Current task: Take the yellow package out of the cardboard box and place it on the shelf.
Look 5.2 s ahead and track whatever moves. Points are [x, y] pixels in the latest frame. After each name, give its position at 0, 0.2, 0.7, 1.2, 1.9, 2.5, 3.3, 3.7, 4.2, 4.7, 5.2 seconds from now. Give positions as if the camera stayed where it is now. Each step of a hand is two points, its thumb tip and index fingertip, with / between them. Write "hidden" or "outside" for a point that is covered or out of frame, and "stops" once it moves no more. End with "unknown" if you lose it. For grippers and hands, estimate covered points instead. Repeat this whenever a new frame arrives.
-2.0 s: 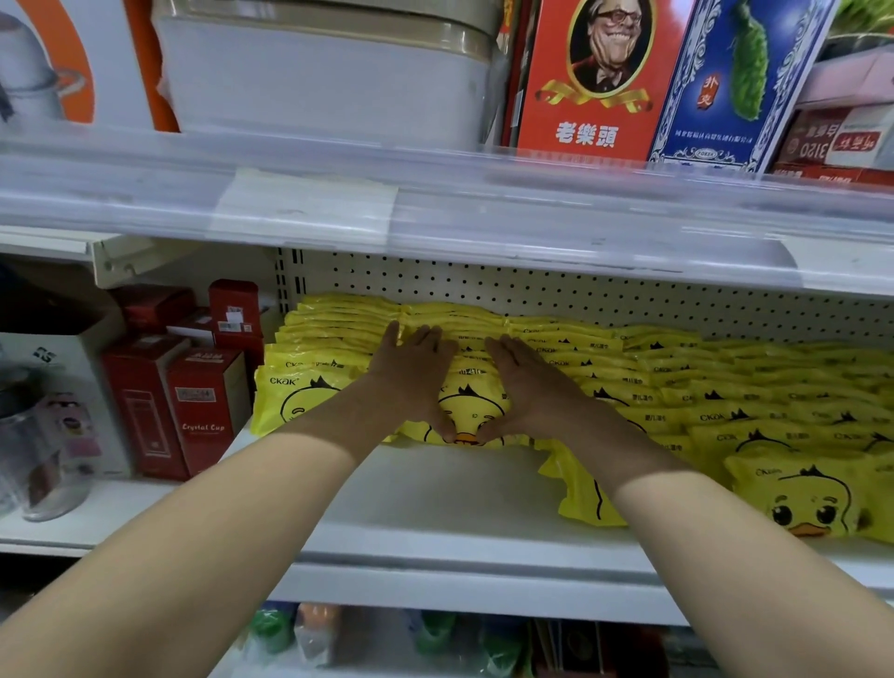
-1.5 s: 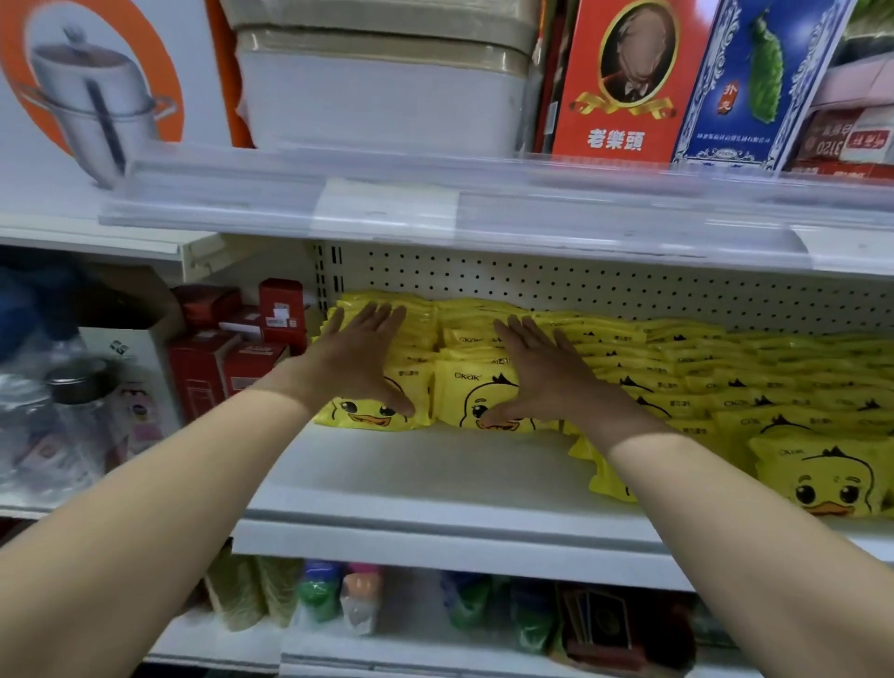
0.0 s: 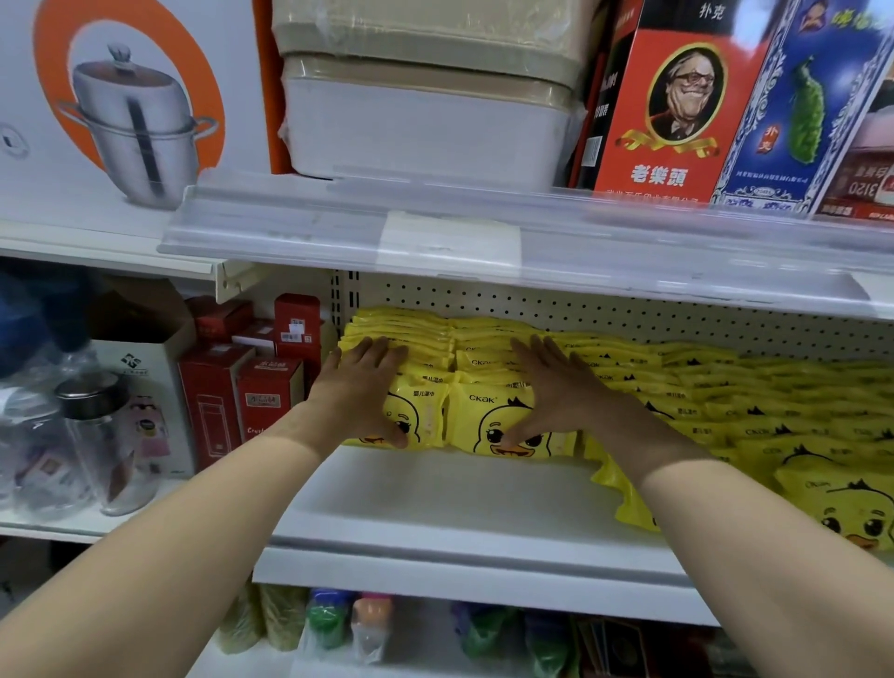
row of yellow duck wipe packs: [654, 447] [654, 447] [654, 447] [711, 494] [708, 458] [683, 444] [664, 427] stops
left hand: [404, 443]/[403, 342] [404, 443]/[404, 342] [408, 445]/[396, 342] [578, 482]/[549, 365] [650, 496]/[637, 374] [636, 477]/[627, 365] [617, 462]/[608, 352] [595, 451]/[607, 349] [631, 455]/[614, 347] [665, 447]/[621, 343] [662, 446]/[617, 345]
right hand: [501, 445]/[514, 336] [502, 447]/[511, 343] [501, 447]/[509, 340] [656, 487]/[667, 376] [682, 501]/[669, 379] [676, 495]/[657, 373] [675, 466]/[645, 352] [671, 462]/[641, 349] [672, 463]/[639, 352] [667, 348]/[654, 339] [663, 338]/[643, 335]

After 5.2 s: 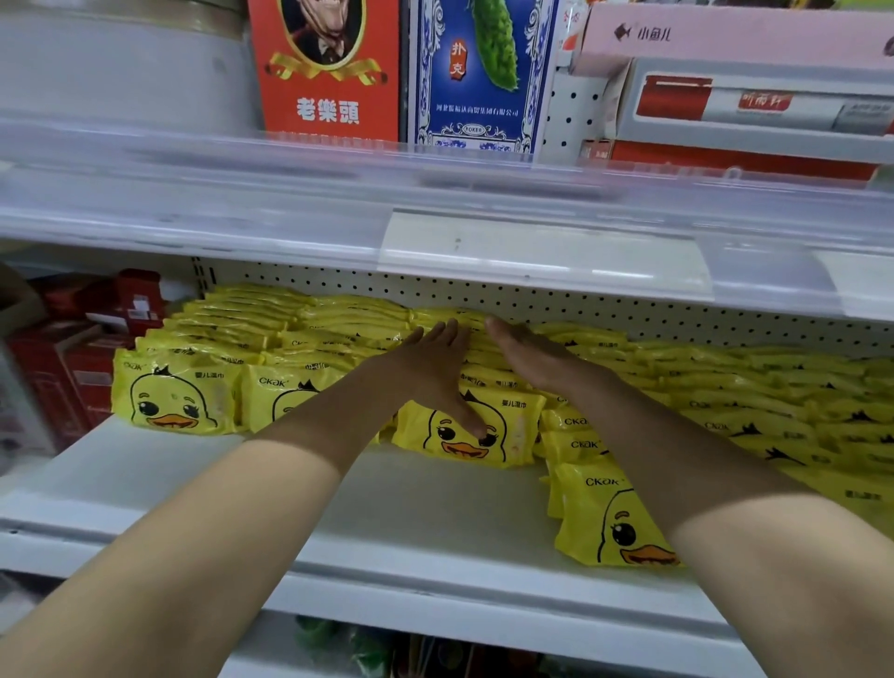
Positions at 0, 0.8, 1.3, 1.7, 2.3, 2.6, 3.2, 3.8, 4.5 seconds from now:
row of yellow duck wipe packs: [471, 415] [473, 413] [445, 407] stops
row of yellow duck wipe packs: [622, 503] [622, 503] [643, 505] [628, 480] [606, 428] [607, 434] [605, 432] [604, 432] [591, 423]
row of yellow duck wipe packs: [810, 475] [810, 475] [810, 475] [810, 475] [810, 475] [810, 475] [810, 475] [810, 475] [836, 531]
left hand: [482, 435]/[469, 324] [488, 410]/[494, 323] [635, 577]/[622, 402] [600, 542]/[605, 385] [585, 475]/[592, 348] [571, 480]/[582, 347] [589, 478]/[582, 345] [557, 476]/[590, 350] [795, 560]/[758, 396]
right hand: [487, 315]/[495, 313] [622, 390]/[621, 363] [657, 569]/[658, 415] [639, 538]/[625, 387] [609, 470]/[616, 351] [643, 490]/[621, 356] [624, 481]/[616, 351] [646, 484]/[615, 353] [813, 531]/[771, 402]

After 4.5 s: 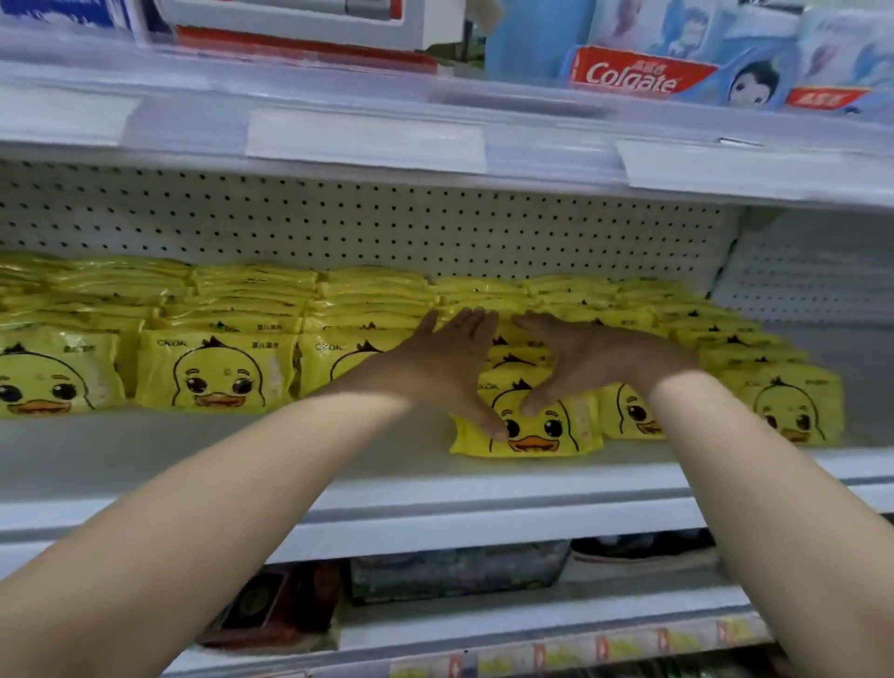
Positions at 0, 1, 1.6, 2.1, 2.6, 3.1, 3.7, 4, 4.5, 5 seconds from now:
row of yellow duck wipe packs: [528, 408] [521, 382] [517, 357] [517, 355] [511, 351] [512, 357] [505, 359] [507, 359] [521, 354] [521, 354]
row of yellow duck wipe packs: [643, 398] [643, 398] [643, 398] [643, 398] [643, 398] [643, 398] [643, 398] [643, 398] [671, 397] [668, 398]
left hand: [505, 440]/[495, 309] [486, 430]/[485, 301] [486, 401]/[480, 281] [486, 394]/[478, 282] [472, 394]/[478, 283] [465, 404]/[485, 283] [466, 401]/[486, 286] [469, 402]/[488, 284] [620, 400]/[599, 285] [650, 443]/[624, 327]
right hand: [522, 415]/[513, 316] [532, 425]/[506, 299] [519, 397]/[509, 288] [522, 392]/[509, 283] [528, 390]/[512, 284] [546, 393]/[514, 285] [512, 402]/[519, 291] [513, 397]/[524, 289] [641, 383]/[631, 282] [693, 439]/[638, 326]

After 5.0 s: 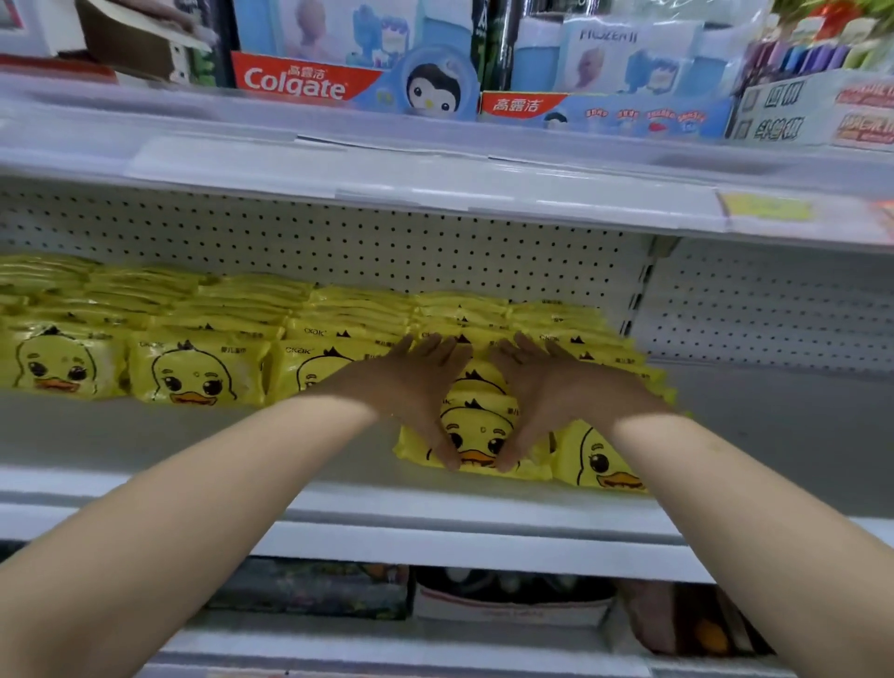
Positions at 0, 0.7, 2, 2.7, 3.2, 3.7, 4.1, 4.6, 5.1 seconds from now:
row of yellow duck wipe packs: [475, 422] [474, 388] [472, 368] [470, 364] [471, 368] [471, 369] [464, 366] stops
row of yellow duck wipe packs: [615, 445] [615, 445] [615, 445] [615, 445] [615, 445] [615, 445] [628, 435] [636, 443] [631, 423]
left hand: [455, 469]/[473, 346] [454, 430]/[460, 309] [454, 408]/[450, 306] [458, 404]/[453, 301] [458, 408]/[450, 305] [459, 410]/[452, 303] [585, 437]/[583, 313] [606, 486]/[610, 351] [604, 471]/[599, 342]
right hand: [500, 470]/[487, 345] [487, 430]/[488, 315] [499, 408]/[483, 305] [485, 402]/[480, 304] [501, 407]/[479, 305] [501, 404]/[492, 298] [591, 374]/[580, 310] [659, 487]/[621, 358] [641, 474]/[613, 344]

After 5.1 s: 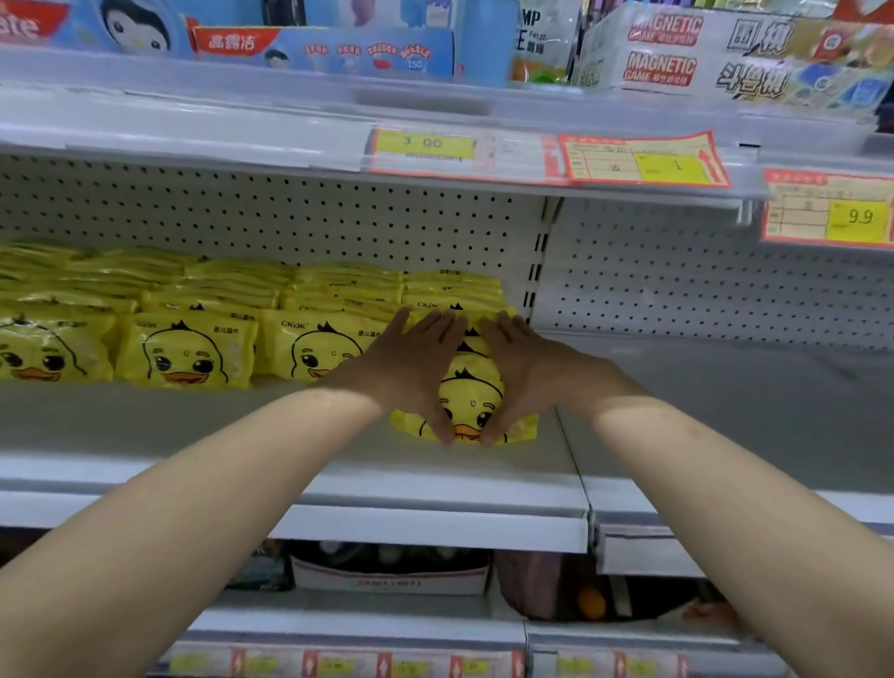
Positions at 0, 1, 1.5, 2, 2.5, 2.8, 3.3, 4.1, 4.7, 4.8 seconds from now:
row of yellow duck wipe packs: [468, 394] [467, 359] [460, 367] [454, 355] [463, 362] [464, 364] [464, 366] [452, 368] stops
left hand: [451, 443]/[463, 313] [456, 401]/[455, 291] [434, 412]/[442, 294] [431, 398]/[432, 293] [463, 403]/[435, 285] [464, 404]/[440, 293] [470, 403]/[450, 291] [496, 355]/[461, 280] [485, 324]/[458, 289] [484, 324]/[458, 289]
right hand: [483, 446]/[481, 316] [478, 404]/[475, 294] [471, 404]/[471, 297] [467, 393]/[468, 289] [528, 282]/[525, 292] [515, 290]/[501, 302] [511, 284]/[507, 294] [513, 273]/[483, 295] [504, 267]/[475, 285] [496, 267]/[473, 284]

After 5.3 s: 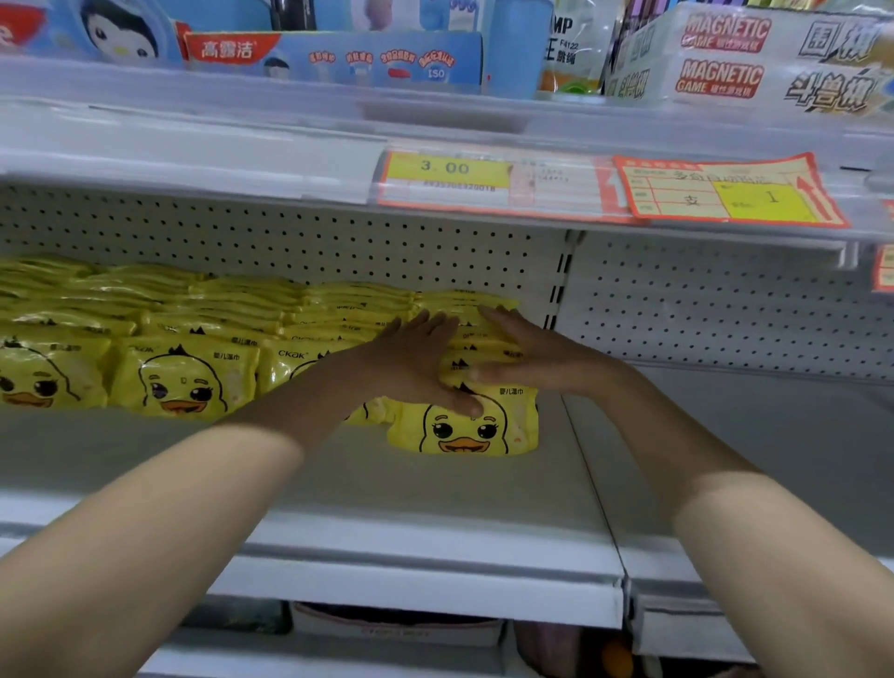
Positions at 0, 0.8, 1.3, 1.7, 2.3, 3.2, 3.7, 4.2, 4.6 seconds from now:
row of yellow duck wipe packs: [49, 363] [49, 363] [49, 363] [49, 363] [49, 363] [49, 363] [49, 363] [49, 363] [70, 365]
row of yellow duck wipe packs: [184, 370] [184, 370] [184, 370] [184, 370] [184, 370] [181, 372] [168, 366] [144, 360] [144, 360]
left hand: [479, 408]/[457, 314] [441, 439]/[463, 313] [314, 412]/[332, 282] [312, 419]/[338, 296] [186, 394]/[217, 274] [167, 417]/[206, 293] [161, 411]/[186, 283] outside [13, 410]/[48, 285]
right hand: [466, 375]/[478, 306] [480, 447]/[476, 318] [379, 403]/[402, 281] [339, 417]/[353, 302] [217, 395]/[270, 282] [199, 422]/[218, 295] [175, 415]/[217, 294] [73, 398]/[130, 285] [29, 406]/[85, 284]

